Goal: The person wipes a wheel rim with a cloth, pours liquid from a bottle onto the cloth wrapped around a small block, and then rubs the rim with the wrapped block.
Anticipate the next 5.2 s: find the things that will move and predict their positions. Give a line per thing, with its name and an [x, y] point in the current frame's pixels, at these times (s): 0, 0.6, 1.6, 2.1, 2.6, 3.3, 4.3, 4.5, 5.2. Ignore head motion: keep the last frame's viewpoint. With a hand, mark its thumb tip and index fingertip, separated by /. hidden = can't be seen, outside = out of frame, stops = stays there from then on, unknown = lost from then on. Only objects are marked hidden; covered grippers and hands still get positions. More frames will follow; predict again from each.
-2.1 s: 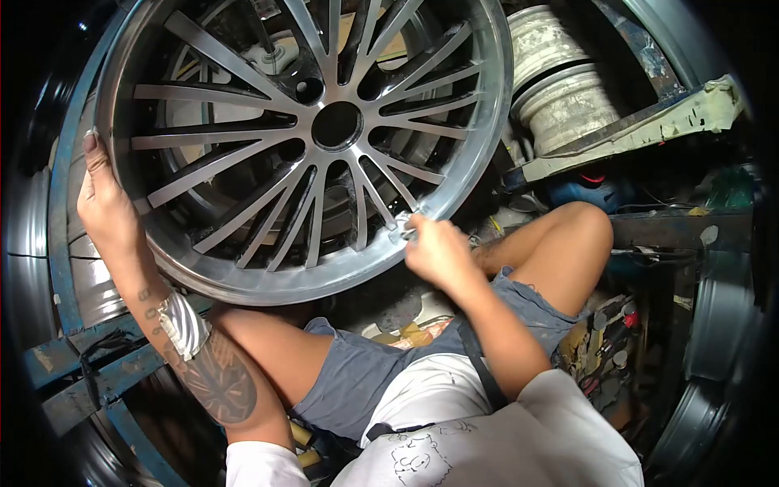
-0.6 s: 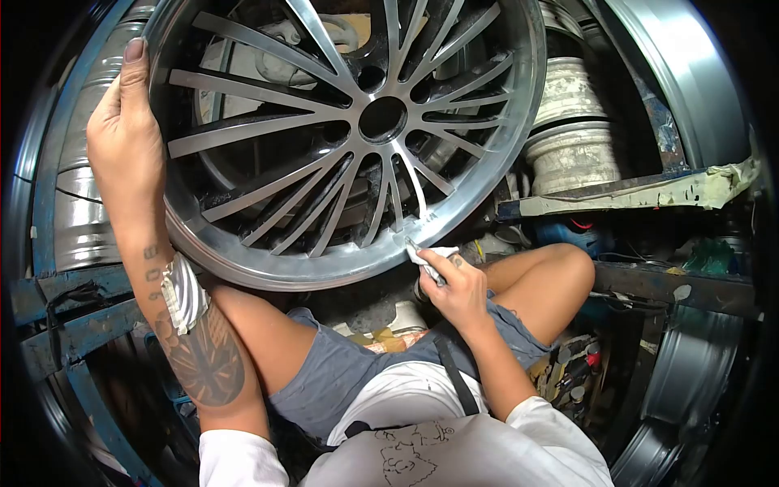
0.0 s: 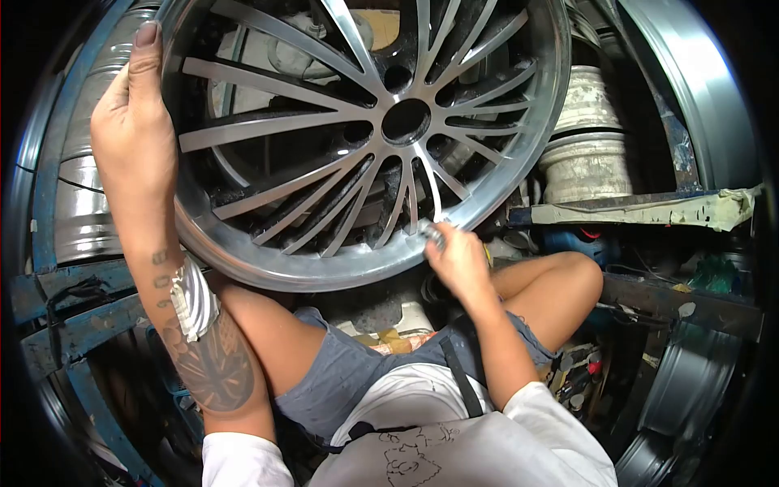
large multi-spoke alloy wheel rim: [405, 121] [410, 127] [408, 127] [405, 126] [408, 131] [407, 127] [405, 134] [404, 134] [386, 142]
green-stained white cloth wrapped around a block: [432, 234] [434, 235] [428, 242] [419, 240] [429, 241] [430, 246] [419, 242] [415, 249] [488, 260]
right hand: [431, 242]/[432, 228] [431, 246]/[434, 231] [430, 259]/[432, 242] [431, 255]/[427, 242] [433, 253]/[432, 236] [430, 259]/[436, 246] [422, 260]/[423, 241] [418, 261]/[419, 240] [497, 238]/[476, 218]

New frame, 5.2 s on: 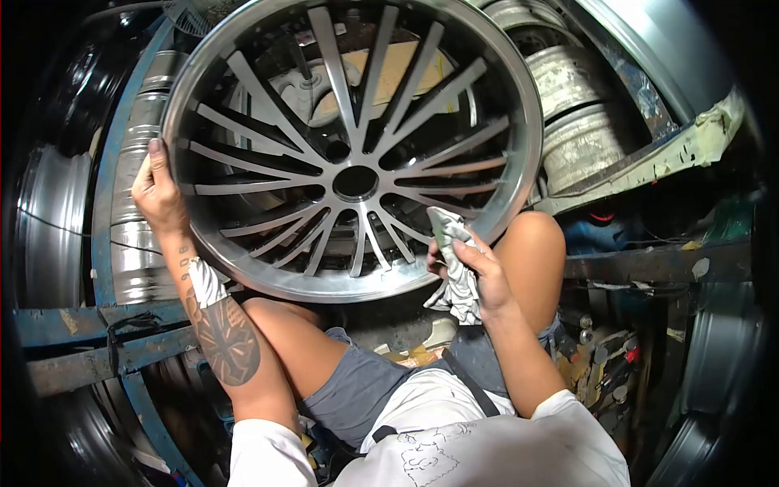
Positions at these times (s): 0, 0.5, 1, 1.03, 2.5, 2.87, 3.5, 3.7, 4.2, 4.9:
green-stained white cloth wrapped around a block: [454, 263] [433, 262] [403, 238] [399, 235] [410, 230] [399, 232] [388, 224] [422, 209] [452, 210] [453, 217]
left hand: [155, 143]/[173, 140] [123, 184]/[120, 167] [355, 201]/[357, 169] [353, 195]/[354, 167] [383, 219]/[384, 194] [387, 200]/[371, 210] [355, 195]/[358, 179] [382, 173]/[396, 146] [450, 217]/[440, 149] [432, 212]/[427, 199]
right hand: [456, 242]/[439, 228] [434, 232]/[396, 218] [423, 194]/[383, 174] [416, 205]/[387, 173] [421, 210]/[413, 205] [429, 202]/[441, 213] [406, 219]/[395, 211] [426, 216]/[418, 198] [461, 232]/[442, 168] [452, 246]/[445, 188]

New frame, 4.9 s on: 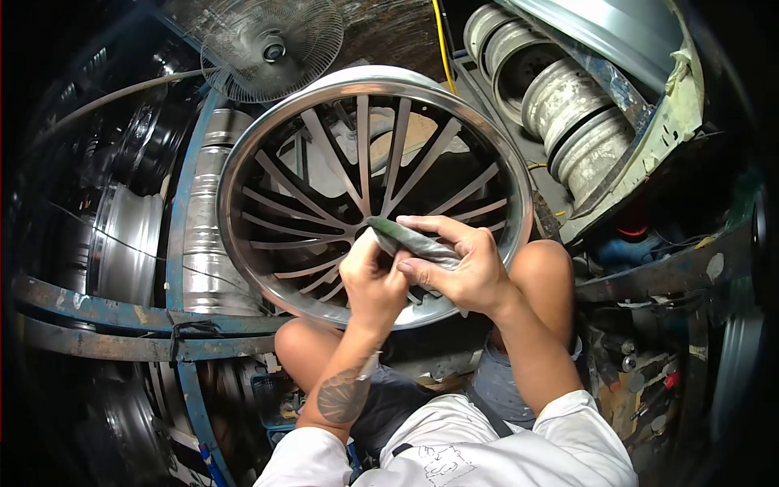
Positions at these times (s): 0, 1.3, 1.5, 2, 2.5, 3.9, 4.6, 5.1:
green-stained white cloth wrapped around a block: [416, 246] [396, 279] [397, 272] [361, 314] [342, 315] [337, 285] [207, 224] [210, 239]
left hand: [406, 244]/[399, 234] [406, 284]/[391, 274] [412, 289]/[400, 263] [360, 314]/[394, 303] [336, 312]/[346, 296] [361, 309]/[352, 295] [202, 225]/[216, 205] [212, 241]/[223, 219]
right hand: [405, 268]/[403, 224] [408, 280]/[390, 252] [418, 266]/[405, 252] [377, 328]/[365, 310] [363, 310]/[366, 295] [375, 280]/[369, 259] [522, 121]/[506, 117] [546, 131]/[520, 125]

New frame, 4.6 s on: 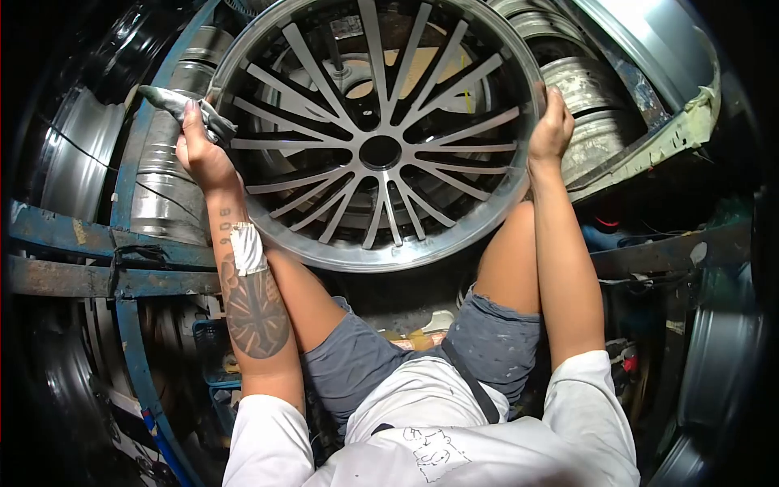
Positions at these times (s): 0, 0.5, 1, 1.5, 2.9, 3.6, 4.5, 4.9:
green-stained white cloth wrapped around a block: [186, 111] [183, 132] [193, 122] [185, 131] [413, 269] [435, 288] [362, 277] [373, 311]
clear plastic bottle with dark cap: hidden hidden hidden hidden [574, 304] [571, 307] [418, 296] [426, 326]
left hand: [182, 108]/[202, 92] [186, 133]/[204, 113] [206, 116]/[218, 121] [197, 130]/[202, 115] [428, 285]/[429, 279] [443, 300]/[432, 273] [364, 287]/[357, 254] [374, 329]/[367, 291]
right hand: [557, 87]/[538, 81] [578, 102]/[553, 90] [547, 105]/[531, 116] [547, 114]/[538, 109] [578, 300]/[585, 308] [560, 296]/[573, 303] [395, 311]/[409, 259] [408, 343]/[414, 296]

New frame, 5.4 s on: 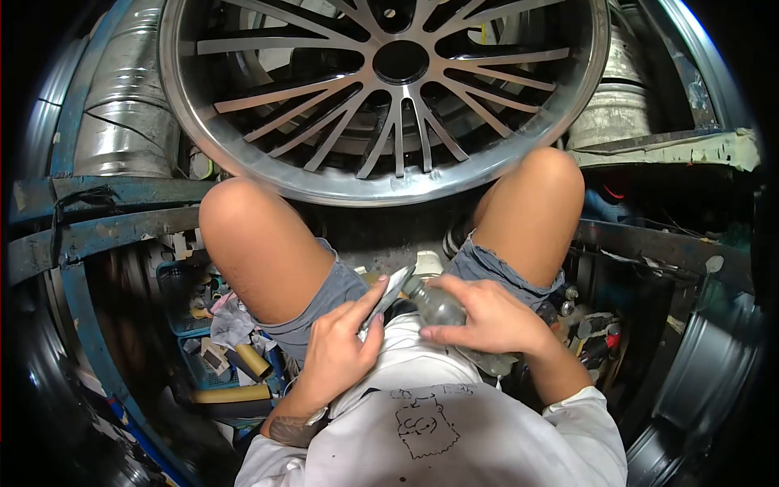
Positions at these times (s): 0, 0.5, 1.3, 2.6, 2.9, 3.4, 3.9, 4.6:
green-stained white cloth wrapped around a block: [386, 298] [392, 298] [418, 283] [414, 261] [417, 261] [419, 262] [452, 311] [412, 330]
clear plastic bottle with dark cap: [453, 319] [472, 312] [580, 288] [556, 264] [556, 264] [556, 264] [556, 264] hidden
small green polishing compound block: hidden hidden hidden hidden hidden [536, 273] [534, 296] [460, 319]
left hand: [379, 320]/[386, 278] [384, 318]/[391, 276] [420, 297]/[415, 258] [417, 263]/[413, 251] [421, 265]/[414, 252] [423, 268]/[416, 254] [451, 318]/[447, 312] [418, 334]/[417, 323]
right hand: [427, 336]/[434, 290] [439, 323]/[445, 283] [579, 283]/[593, 276] [547, 286]/[549, 282] [536, 277]/[539, 284] [531, 264]/[541, 277] [523, 311]/[547, 288] [468, 331]/[456, 304]

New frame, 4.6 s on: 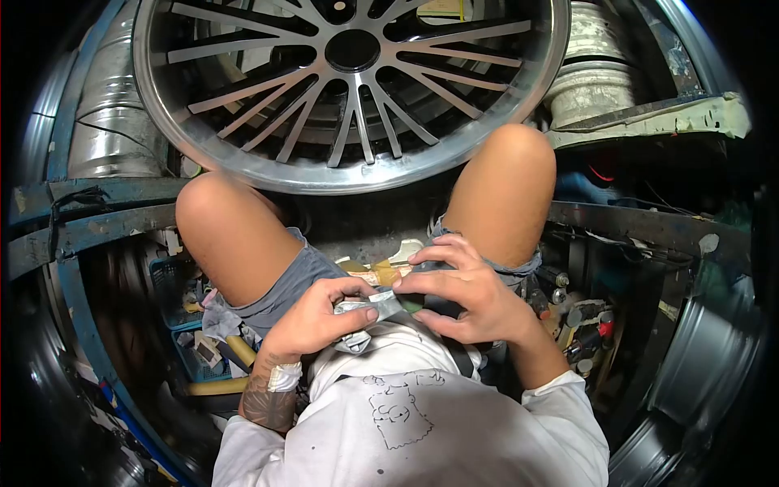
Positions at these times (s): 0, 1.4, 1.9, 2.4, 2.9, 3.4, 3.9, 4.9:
green-stained white cloth wrapped around a block: [371, 313] [367, 302] [368, 295] [379, 288] [378, 291] [376, 294] [367, 298] [364, 278]
small green polishing compound block: [414, 301] [407, 297] [406, 291] [441, 244] [421, 275] [412, 283] [483, 273] [544, 263]
left hand: [375, 316]/[378, 305] [378, 302]/[380, 293] [375, 301]/[375, 291] [377, 298]/[375, 287] [378, 298]/[378, 291] [378, 295]/[383, 291] [375, 298]/[380, 293] [380, 291]/[368, 250]
right hand: [426, 314]/[407, 284] [420, 305]/[390, 281] [426, 294]/[391, 273] [448, 259]/[430, 217] [437, 279]/[408, 247] [441, 286]/[409, 257] [445, 284]/[403, 257] [545, 269]/[547, 256]

